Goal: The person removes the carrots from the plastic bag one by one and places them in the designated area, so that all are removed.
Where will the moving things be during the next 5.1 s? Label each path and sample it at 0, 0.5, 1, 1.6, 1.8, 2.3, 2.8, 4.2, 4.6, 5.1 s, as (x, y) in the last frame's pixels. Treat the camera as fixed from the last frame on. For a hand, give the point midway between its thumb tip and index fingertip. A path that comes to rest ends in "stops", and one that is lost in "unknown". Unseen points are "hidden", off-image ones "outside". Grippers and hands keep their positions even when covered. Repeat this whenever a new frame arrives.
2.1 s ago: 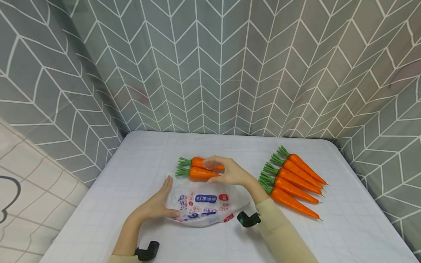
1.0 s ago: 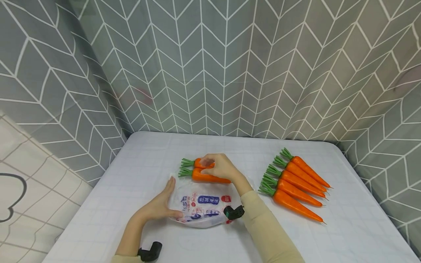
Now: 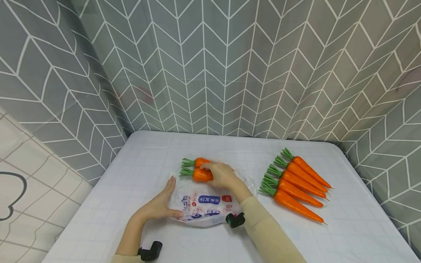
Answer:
orange carrot with green top: (206, 176) (205, 168) (208, 165) (223, 164) (228, 163) (242, 165) (256, 172) (290, 204) (292, 213) (291, 214)
right hand: (203, 176) (202, 170) (206, 166) (221, 166) (227, 165) (241, 167) (256, 174) (290, 206) (293, 216) (292, 218)

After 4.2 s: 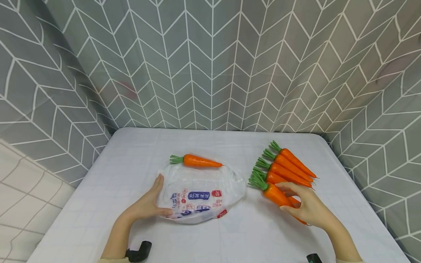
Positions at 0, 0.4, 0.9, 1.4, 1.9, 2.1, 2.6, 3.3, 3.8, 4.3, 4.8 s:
orange carrot with green top: (278, 197) (280, 205) (279, 207) (280, 210) stops
right hand: (278, 199) (281, 208) (281, 210) (276, 203) (258, 192) (249, 190) (232, 182) (206, 175) (198, 172) (191, 167) (192, 164)

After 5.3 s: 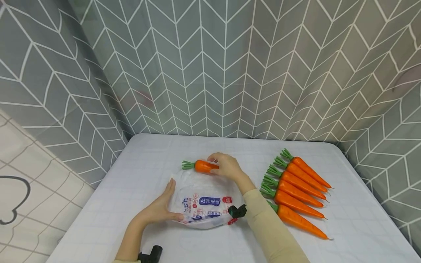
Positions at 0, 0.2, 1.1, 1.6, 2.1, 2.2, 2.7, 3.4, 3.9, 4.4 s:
orange carrot with green top: (206, 167) (206, 168) (204, 162) (202, 158) (204, 156) (205, 156) (214, 158) (229, 163) (241, 169) (257, 178)
right hand: (207, 167) (208, 169) (206, 164) (204, 162) (207, 161) (208, 161) (217, 164) (233, 169) (246, 176) (263, 185)

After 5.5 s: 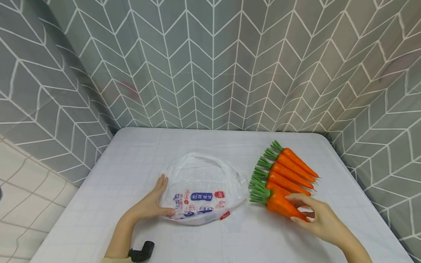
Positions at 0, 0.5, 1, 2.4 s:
orange carrot with green top: (284, 206) (284, 217) (281, 219) (280, 222)
right hand: (289, 212) (289, 225) (287, 226) unknown

